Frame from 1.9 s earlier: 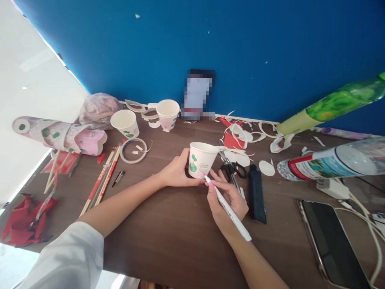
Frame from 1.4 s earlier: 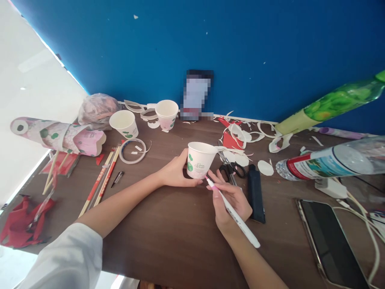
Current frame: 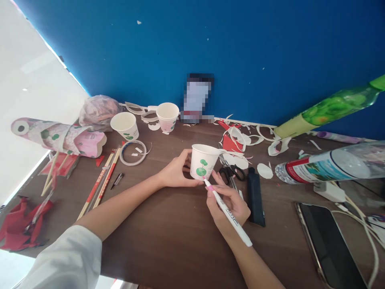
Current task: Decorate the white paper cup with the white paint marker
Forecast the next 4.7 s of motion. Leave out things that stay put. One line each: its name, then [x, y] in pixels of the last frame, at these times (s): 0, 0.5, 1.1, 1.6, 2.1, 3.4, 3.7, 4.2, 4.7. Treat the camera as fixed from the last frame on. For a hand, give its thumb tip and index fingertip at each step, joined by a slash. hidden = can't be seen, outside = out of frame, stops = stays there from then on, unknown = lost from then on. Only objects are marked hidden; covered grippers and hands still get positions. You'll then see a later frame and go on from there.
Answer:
white paint marker with pink band: [228, 213] [227, 211] [229, 211] [230, 210] [237, 211] [228, 212] stops
right hand: [207, 191]/[209, 189] [206, 189]/[209, 187] [209, 187]/[212, 185] [210, 187]/[212, 187] [222, 187]/[220, 185] [207, 190]/[208, 186] stops

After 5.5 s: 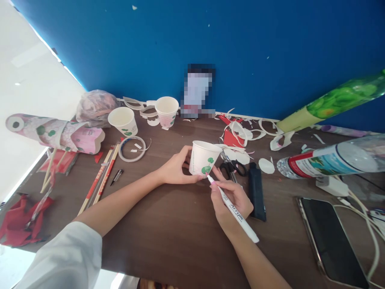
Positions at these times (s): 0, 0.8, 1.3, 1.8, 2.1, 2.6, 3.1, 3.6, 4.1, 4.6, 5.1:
white paint marker with pink band: [233, 208] [234, 208] [230, 208] [230, 211] [232, 212] [230, 208] [232, 206] [232, 207] [241, 209] [233, 209] [232, 208]
right hand: [211, 184]/[212, 183] [224, 187]/[220, 180] [222, 191]/[223, 179] [215, 188]/[220, 184] [211, 188]/[212, 185] [210, 185]/[211, 181] [211, 186]/[213, 181] [211, 186]/[213, 183] [227, 184]/[227, 176] [211, 186]/[214, 181] [210, 185]/[213, 180]

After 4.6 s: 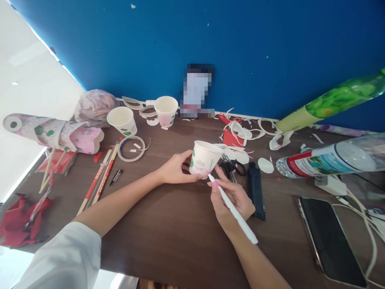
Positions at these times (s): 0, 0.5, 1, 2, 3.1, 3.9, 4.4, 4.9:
left hand: [203, 178]/[203, 158] [203, 179]/[203, 158] [201, 178]/[203, 158] [200, 177]/[203, 159] [202, 178]/[202, 154] [198, 178]/[200, 155] [199, 179]/[201, 155] [201, 176]/[200, 151]

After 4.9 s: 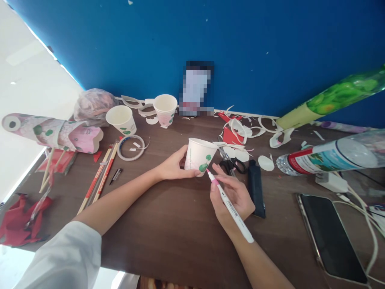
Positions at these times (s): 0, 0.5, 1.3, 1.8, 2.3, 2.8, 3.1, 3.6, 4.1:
white paint marker with pink band: [230, 206] [229, 206] [230, 204] [233, 207] [233, 205] [230, 205] [231, 204] [231, 205] [239, 208]
right hand: [212, 182]/[216, 177] [209, 183]/[210, 180] [210, 181]/[211, 179] [220, 185]/[215, 179] [213, 183]/[214, 180] [208, 184]/[209, 179] [210, 183]/[211, 178] [211, 183]/[212, 180] [226, 187]/[217, 184]

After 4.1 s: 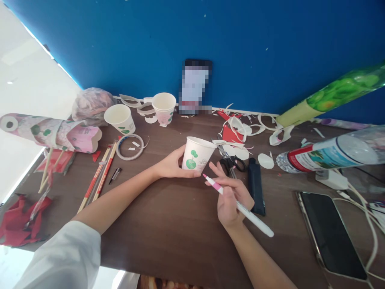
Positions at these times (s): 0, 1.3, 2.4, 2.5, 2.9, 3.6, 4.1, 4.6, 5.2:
white paint marker with pink band: [239, 206] [232, 204] [232, 203] [232, 204] [245, 199] [229, 202] [230, 201] [231, 203] [236, 200]
left hand: [200, 176]/[201, 152] [199, 174]/[201, 152] [198, 174]/[201, 152] [198, 174]/[200, 153] [199, 175]/[199, 152] [200, 175]/[201, 150] [200, 175]/[202, 148] [198, 175]/[200, 150] [196, 170]/[199, 145]
right hand: [225, 185]/[216, 182] [210, 182]/[211, 179] [211, 181]/[212, 180] [211, 181]/[213, 180] [237, 179]/[223, 175] [208, 181]/[207, 178] [209, 180]/[209, 177] [209, 181]/[210, 180] [217, 179]/[219, 173]

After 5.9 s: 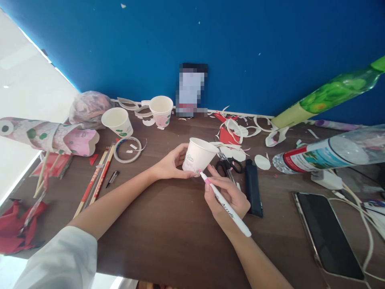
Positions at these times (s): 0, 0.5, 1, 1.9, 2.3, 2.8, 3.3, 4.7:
left hand: [195, 178]/[198, 148] [196, 178]/[198, 147] [196, 178]/[197, 149] [194, 177]/[197, 150] [196, 178]/[196, 148] [197, 178]/[200, 153] [197, 180]/[199, 157] [197, 177]/[199, 160]

